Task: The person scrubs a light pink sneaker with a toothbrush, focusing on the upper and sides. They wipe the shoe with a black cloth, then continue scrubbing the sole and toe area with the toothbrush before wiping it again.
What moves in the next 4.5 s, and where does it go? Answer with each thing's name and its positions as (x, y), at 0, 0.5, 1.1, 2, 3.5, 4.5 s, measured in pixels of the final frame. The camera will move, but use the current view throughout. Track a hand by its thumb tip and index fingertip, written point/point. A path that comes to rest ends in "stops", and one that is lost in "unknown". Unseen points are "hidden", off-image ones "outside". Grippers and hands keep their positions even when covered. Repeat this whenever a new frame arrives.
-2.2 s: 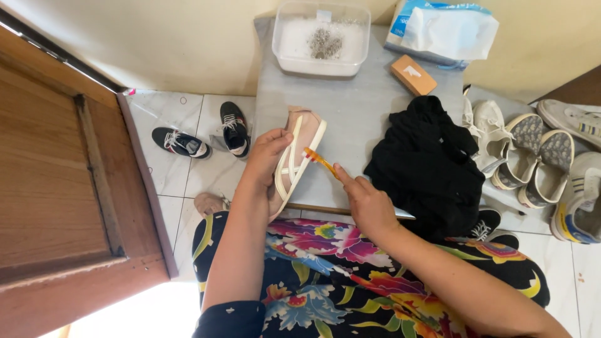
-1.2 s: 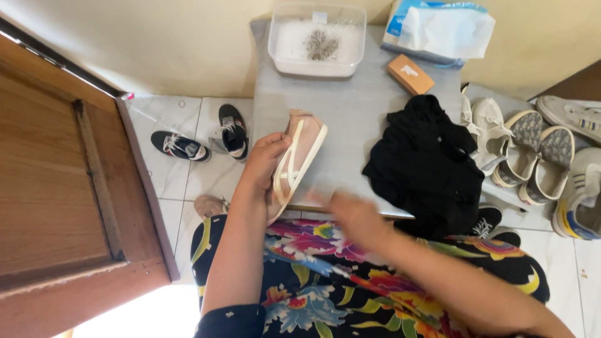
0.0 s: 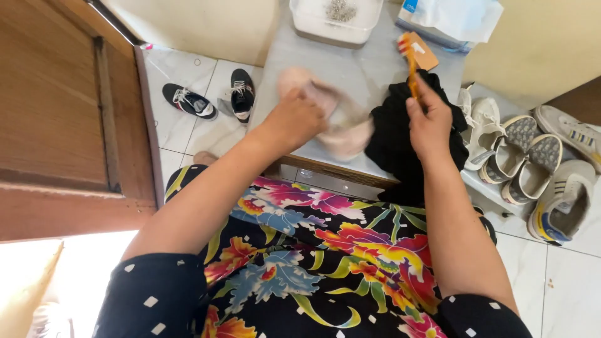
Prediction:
light pink sneaker: (329, 113) (313, 120) (298, 113) (305, 100) (339, 92) (328, 73)
orange toothbrush: (412, 73) (388, 106) (385, 108) (368, 114) (353, 20) (383, 20)
left hand: (316, 123)/(315, 129) (321, 152)/(323, 140) (301, 115)/(288, 117) (288, 73)/(298, 84) (327, 83)/(345, 79) (292, 57)/(330, 55)
right hand: (412, 97)/(417, 74) (395, 123)/(394, 107) (396, 123)/(392, 108) (380, 130)/(375, 116) (362, 21)/(360, 20) (400, 43)/(400, 27)

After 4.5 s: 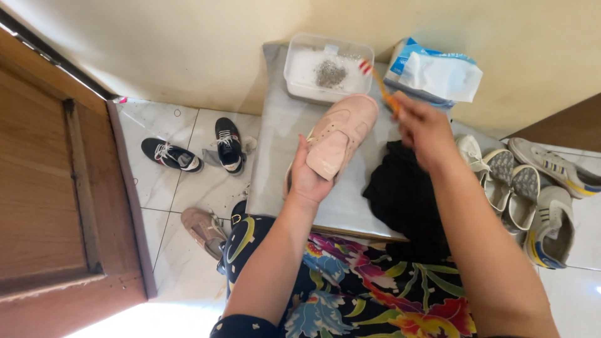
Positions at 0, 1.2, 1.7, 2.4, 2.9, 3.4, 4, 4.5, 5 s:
light pink sneaker: (334, 143) (341, 149) (339, 151) (339, 154) (341, 155) (342, 153) (339, 155) (330, 162) (328, 161)
orange toothbrush: (383, 91) (339, 190) (367, 162) (344, 190) (366, 162) (334, 193) (336, 191) (357, 170) (340, 193)
left hand: (297, 131)/(334, 125) (293, 138)/(341, 134) (295, 139)/(342, 133) (291, 144)/(339, 136) (283, 144)/(343, 134) (281, 147)/(341, 136) (279, 148)/(339, 136) (281, 145)/(336, 140) (280, 144)/(331, 142)
right hand: (402, 113)/(399, 97) (360, 216)/(347, 198) (382, 192)/(372, 174) (359, 214)/(347, 198) (384, 191)/(371, 175) (359, 223)/(346, 219) (358, 216)/(344, 199) (375, 195)/(362, 182) (359, 220)/(345, 204)

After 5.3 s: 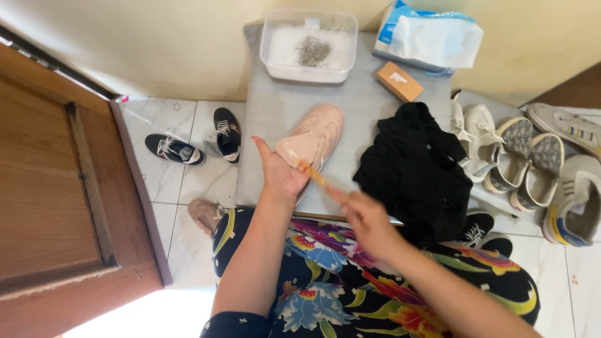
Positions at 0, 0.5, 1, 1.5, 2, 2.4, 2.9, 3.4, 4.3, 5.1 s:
light pink sneaker: (308, 145) (309, 146) (311, 145) (310, 148) (311, 146) (311, 147) (316, 151) (316, 149) (313, 149) (319, 154)
orange toothbrush: (322, 181) (336, 163) (320, 173) (335, 161) (330, 160) (316, 167) (338, 149) (325, 167) (334, 171) (338, 161)
left hand: (254, 138)/(305, 128) (258, 139)/(306, 126) (260, 138)/(311, 124) (261, 137)/(314, 126) (263, 133)/(314, 125) (265, 134)/(314, 126) (267, 132)/(323, 126) (263, 134)/(319, 126) (257, 134)/(318, 124) (267, 132)/(329, 126)
right hand: (342, 212)/(326, 202) (355, 192)/(340, 175) (335, 203)/(327, 202) (352, 191)/(346, 190) (340, 186)/(333, 181) (330, 190)/(316, 177) (349, 170)/(341, 163) (337, 189)/(323, 173) (355, 200)/(339, 189) (350, 181)/(339, 164)

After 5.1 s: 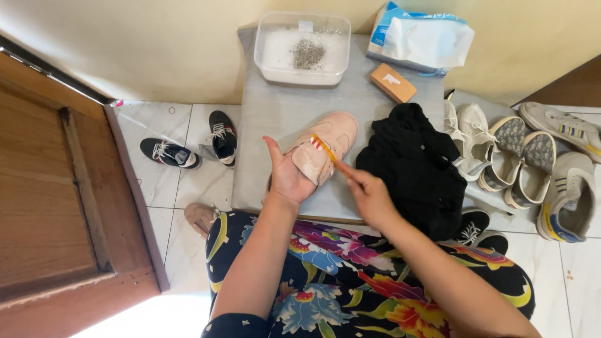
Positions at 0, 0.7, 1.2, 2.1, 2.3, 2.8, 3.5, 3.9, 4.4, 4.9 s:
orange toothbrush: (335, 161) (340, 156) (317, 185) (340, 153) (324, 173) (336, 166) (341, 156) (341, 154) (325, 179) (345, 157)
left hand: (264, 133)/(326, 126) (267, 132)/(330, 128) (256, 134)/(314, 124) (261, 132)/(317, 122) (257, 135)/(313, 121) (262, 134)/(314, 123) (266, 135)/(320, 126) (272, 135)/(327, 128) (261, 131)/(322, 124) (265, 129)/(327, 126)
right hand: (348, 180)/(337, 163) (350, 177)/(340, 165) (340, 215)/(321, 203) (359, 179)/(344, 161) (343, 206)/(327, 182) (354, 196)/(340, 175) (362, 179)/(345, 163) (360, 176)/(344, 160) (347, 208)/(346, 216) (357, 182)/(345, 165)

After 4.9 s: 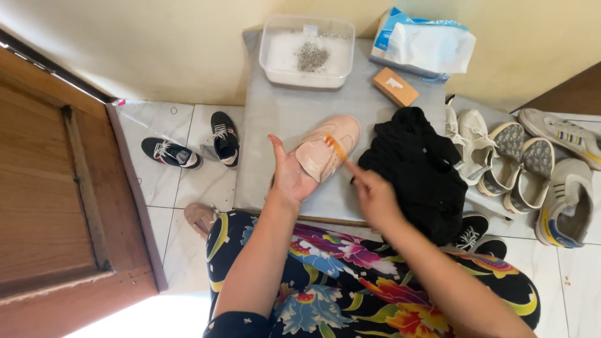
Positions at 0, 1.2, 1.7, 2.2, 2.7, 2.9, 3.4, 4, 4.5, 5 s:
orange toothbrush: (346, 161) (332, 173) (347, 159) (350, 158) (345, 161) (333, 175) (343, 167) (337, 170) (345, 161) (320, 178)
left hand: (267, 131)/(328, 129) (267, 137)/(321, 128) (310, 146)/(319, 144) (302, 141)/(313, 146) (300, 145)/(315, 137) (298, 146)/(314, 138) (298, 145)/(316, 137) (284, 138)/(321, 131) (278, 140)/(323, 132) (275, 140)/(319, 130)
right hand: (357, 185)/(346, 168) (346, 197)/(336, 190) (365, 182)/(352, 164) (366, 180)/(354, 160) (360, 191)/(349, 168) (349, 203)/(336, 183) (354, 195)/(345, 172) (350, 197)/(340, 187) (352, 183)/(345, 176) (335, 208)/(319, 194)

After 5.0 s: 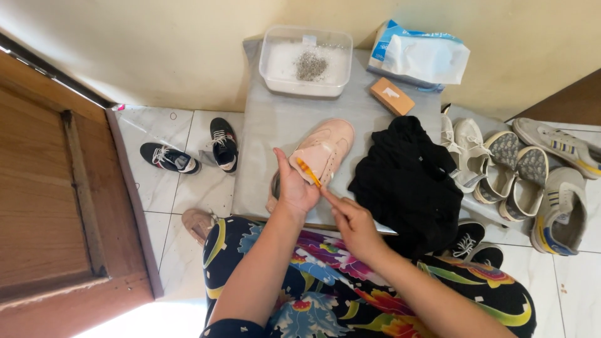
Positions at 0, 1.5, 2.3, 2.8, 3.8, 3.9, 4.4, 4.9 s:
light pink sneaker: (315, 161) (316, 161) (312, 160) (311, 159) (303, 182) (303, 186) (303, 182) (303, 177)
orange toothbrush: (318, 184) (334, 170) (337, 169) (346, 157) (364, 141) stops
black cloth: (408, 182) (408, 182) (408, 182) (408, 182) (402, 187) (403, 191) (325, 230) (319, 235)
left hand: (274, 146)/(318, 137) (277, 146)/(321, 138) (272, 146)/(313, 138) (274, 141)/(317, 134) (287, 181)/(297, 172) (283, 182)/(298, 173) (265, 181)/(310, 174) (258, 177)/(313, 166)
right hand: (334, 214)/(318, 200) (347, 190)/(336, 179) (349, 189)/(337, 178) (359, 177)/(346, 163) (385, 174)/(385, 165) (402, 164)/(400, 155) (329, 171)/(327, 162) (282, 262)/(280, 212)

